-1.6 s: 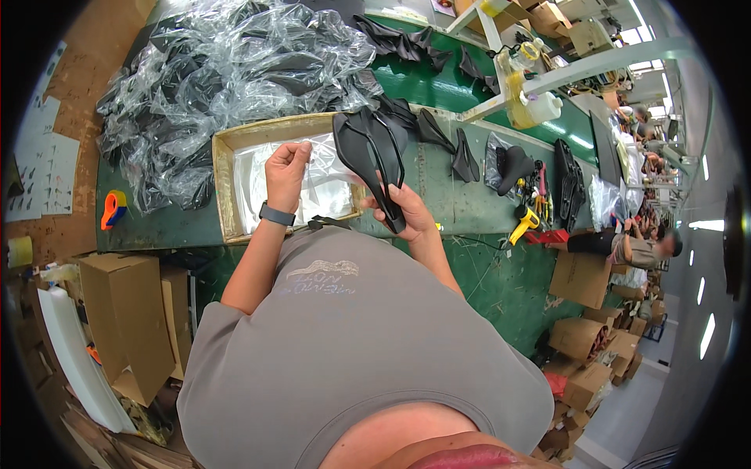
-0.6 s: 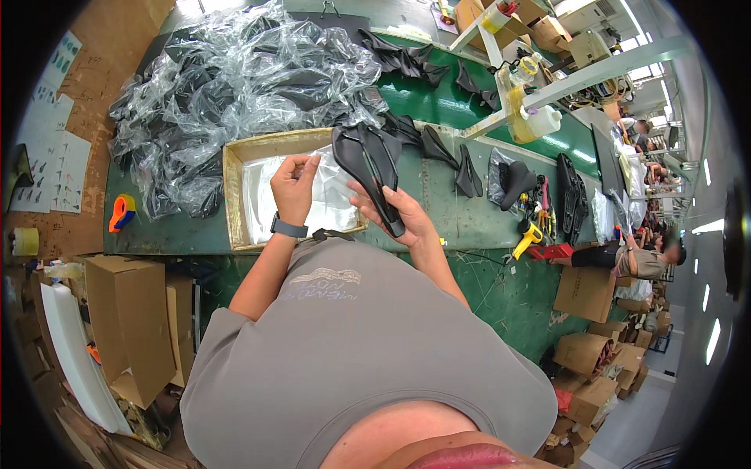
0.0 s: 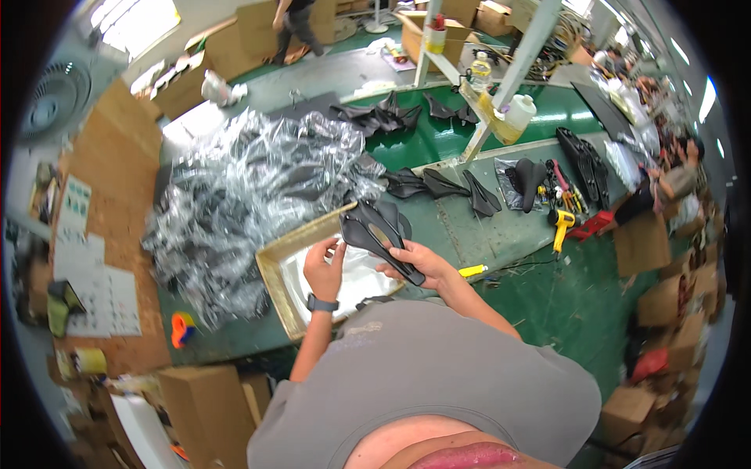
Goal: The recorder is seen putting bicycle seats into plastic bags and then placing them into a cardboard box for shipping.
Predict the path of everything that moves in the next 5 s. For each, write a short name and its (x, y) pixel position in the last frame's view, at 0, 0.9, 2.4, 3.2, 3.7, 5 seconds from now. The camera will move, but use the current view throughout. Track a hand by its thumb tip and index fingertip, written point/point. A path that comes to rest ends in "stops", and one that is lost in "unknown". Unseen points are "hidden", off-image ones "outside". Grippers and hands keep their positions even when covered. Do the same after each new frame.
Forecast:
black bicycle saddle: (378, 234) (398, 232) (307, 181) hidden hidden hidden
clear plastic bag: (356, 258) (375, 266) (313, 183) hidden hidden hidden
black bicycle saddle: (442, 184) (442, 184) (442, 184) (438, 184) (440, 219) (376, 250)
clear plastic bag: hidden hidden hidden hidden (337, 269) (363, 235)
left hand: (343, 245)/(336, 242) (360, 244)/(366, 250) (315, 202)/(317, 199) (363, 271)/(357, 273) (369, 254)/(368, 257) (334, 237)/(340, 240)
right hand: (394, 247)/(382, 244) (407, 248)/(397, 240) (400, 254)/(392, 240) (450, 194)/(452, 173) (445, 229)/(442, 235) (412, 270)/(402, 254)

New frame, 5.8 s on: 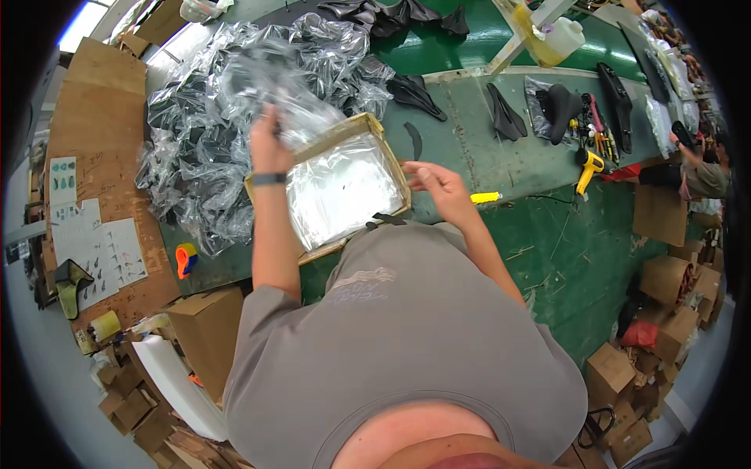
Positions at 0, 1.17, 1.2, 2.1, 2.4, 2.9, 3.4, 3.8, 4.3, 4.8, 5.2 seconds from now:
black bicycle saddle: (506, 116) (468, 139) (462, 142) (509, 162) stops
black bicycle saddle: (413, 94) (415, 87) (406, 87) (447, 95) (447, 95) hidden hidden hidden hidden hidden hidden
black bicycle saddle: hidden outside outside (425, 14) (435, 69) (461, 156) stops
black bicycle saddle: hidden (458, 10) (458, 10) (458, 10) (478, 45) (496, 99) hidden hidden hidden hidden (503, 131)
black bicycle saddle: hidden (397, 6) (397, 6) (397, 6) (392, 6) (436, 65) (453, 108) stops
black bicycle saddle: hidden (367, 2) (367, 2) (367, 2) (367, 2) (421, 72) (421, 95) (421, 113) stops
black bicycle saddle: hidden outside outside outside outside outside outside outside (355, 11) (445, 115) (453, 128)
black bicycle saddle: hidden hidden hidden hidden hidden (367, 3) (367, 3) (367, 3) (448, 49) (495, 104) (491, 103)
black bicycle saddle: hidden hidden hidden outside outside outside outside outside (466, 11) (529, 82) (559, 87)
left hand: (282, 108)/(289, 106) (427, 113)/(405, 108) (422, 105)/(397, 103) (410, 44)/(407, 24) (390, 25)/(391, 15) (445, 87)/(447, 77) (433, 78)/(429, 65) (363, 9)/outside (366, 16)/(367, 11) (457, 119)/(463, 111) (456, 143)/(451, 117)
right hand: (419, 179)/(411, 166) (484, 149)/(485, 141) (481, 155)/(479, 147) (435, 29)/(428, 15) (459, 78)/(452, 58) (480, 131)/(470, 115) (383, 31)/(396, 13) (373, 19)/(368, 14) (458, 70)/(453, 66) (495, 126)/(493, 121) (522, 133)/(519, 123)

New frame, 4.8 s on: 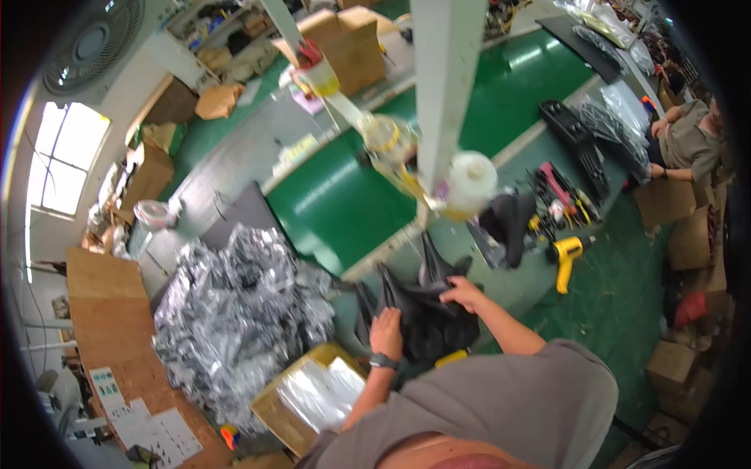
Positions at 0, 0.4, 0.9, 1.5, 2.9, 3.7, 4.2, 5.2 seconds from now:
black bicycle saddle: (385, 311) (395, 325) (392, 336) (392, 336) (392, 336) (392, 336) (392, 336) (394, 381)
black bicycle saddle: (434, 293) (432, 363) (389, 424) (404, 433) outside outside hidden hidden
clear plastic bag: hidden hidden hidden (325, 379) (308, 418) (289, 400) (243, 363) hidden
left hand: (392, 323)/(396, 310) (394, 356)/(380, 337) (432, 398)/(417, 371) (348, 363)/(347, 365) (288, 420)/(294, 418) (290, 419)/(293, 413) (256, 377)/(258, 373) (333, 378)/(340, 378)
right hand: (439, 297)/(438, 285) (453, 327)/(449, 314) (420, 367)/(437, 336) (437, 403)/(438, 397) (352, 438)/(343, 426) (364, 425)/(357, 415) (400, 334)/(385, 316) (418, 381)/(415, 378)

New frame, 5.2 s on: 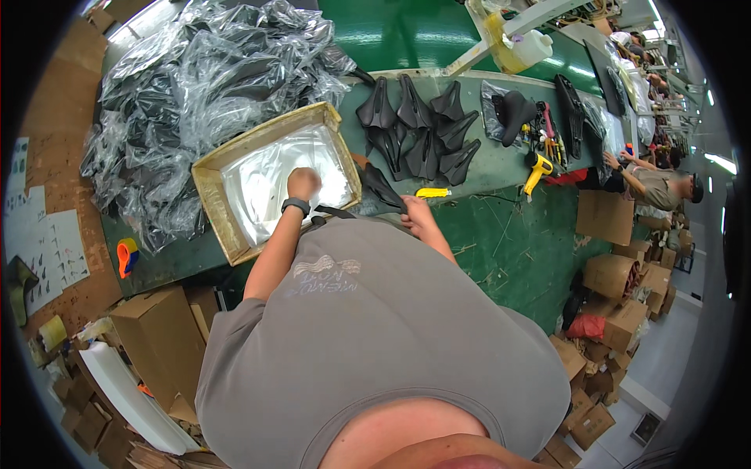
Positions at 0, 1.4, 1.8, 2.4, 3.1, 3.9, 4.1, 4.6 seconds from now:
black bicycle saddle: (377, 108) (377, 108) (377, 108) (377, 108) (378, 106) (430, 181) (373, 187) (314, 180)
black bicycle saddle: (381, 186) (360, 213) (388, 180) (233, 100) hidden hidden hidden hidden
clear plastic bag: (293, 174) (346, 194) (381, 174) (258, 91) hidden hidden hidden hidden
clear plastic bag: hidden hidden hidden hidden (290, 172) (285, 178) (282, 168) (304, 202)
left hand: (309, 167)/(315, 170) (328, 186)/(334, 180) (356, 242)/(365, 244) (221, 88)/(222, 81) (337, 163)/(331, 166) (306, 168)/(312, 170) (300, 175)/(302, 178) (310, 202)/(319, 206)
right hand: (407, 195)/(401, 194) (386, 235)/(387, 202) (399, 199)/(397, 181) (382, 187)/(373, 177) (380, 129)/(385, 101) (458, 163)/(435, 163) (391, 203)/(382, 191) (327, 192)/(317, 181)

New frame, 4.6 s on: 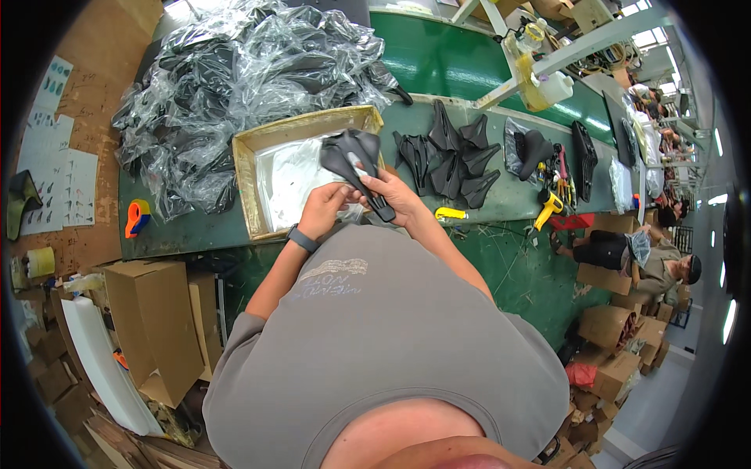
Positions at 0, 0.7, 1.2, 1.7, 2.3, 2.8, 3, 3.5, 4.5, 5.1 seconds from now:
black bicycle saddle: (478, 188) (478, 188) (478, 188) (478, 188) (478, 188) (478, 188) (476, 188) (490, 185) (486, 172) (484, 170)
black bicycle saddle: (356, 166) (383, 154) (369, 140) (211, 59) hidden hidden hidden hidden hidden hidden
clear plastic bag: (340, 188) (369, 127) (365, 136) (214, 38) hidden hidden hidden hidden hidden hidden
clear plastic bag: hidden hidden hidden hidden hidden hidden hidden hidden (335, 162) (439, 158)
left hand: (346, 188)/(353, 195) (363, 182)/(369, 175) (349, 185)/(355, 185) (195, 62)/(199, 60) (370, 164)/(361, 168) (348, 174)/(339, 173) (379, 160)/(372, 159) (399, 152)/(392, 152) (316, 145)/(317, 151) (472, 179)/(474, 180)
right hand: (366, 179)/(356, 171) (376, 203)/(392, 164) (367, 170)/(365, 159) (385, 184)/(382, 176) (426, 236)/(433, 224) (454, 221)/(459, 214) (459, 202)/(470, 187) (491, 204)/(495, 200) (494, 186)/(480, 184) (501, 182)/(490, 178)

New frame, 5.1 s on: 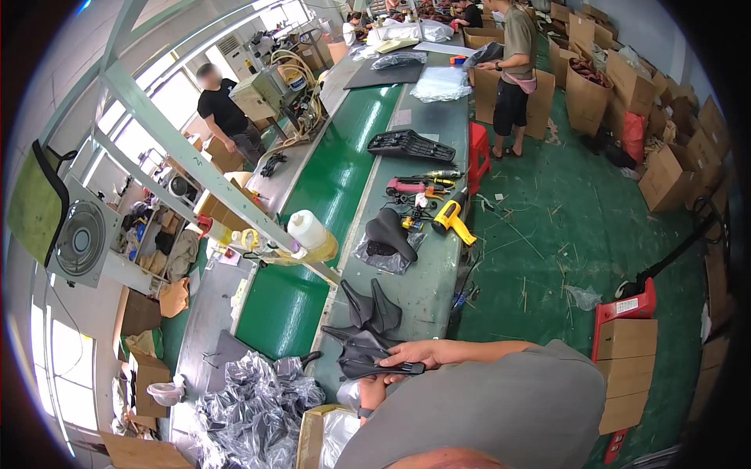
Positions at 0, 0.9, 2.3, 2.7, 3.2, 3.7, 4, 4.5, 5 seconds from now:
black bicycle saddle: (373, 363) (360, 395) (223, 456) hidden hidden hidden hidden hidden hidden
black bicycle saddle: (347, 335) (347, 335) (347, 335) (347, 335) (343, 337) (385, 381) (354, 426) (335, 447) (340, 440)
clear plastic bag: (352, 399) (340, 397) (221, 448) hidden hidden hidden hidden hidden hidden
clear plastic bag: hidden hidden hidden (328, 452) (328, 452) (339, 459) (330, 460) outside outside
left hand: (382, 368)/(386, 364) (319, 405)/(324, 400) (228, 461)/(227, 457) (302, 444)/(298, 444) (364, 416)/(363, 419) (355, 431)/(352, 430) (342, 439)/(344, 436) (349, 460)/(348, 455) (316, 463)/(319, 464)
right hand: (384, 360)/(380, 364) (383, 398)/(365, 388) (356, 391)/(345, 389) (370, 344)/(346, 335) (349, 337)/(337, 329) (354, 359)/(353, 366) (361, 432)/(363, 431) (344, 448)/(343, 449) (364, 451)/(348, 441)

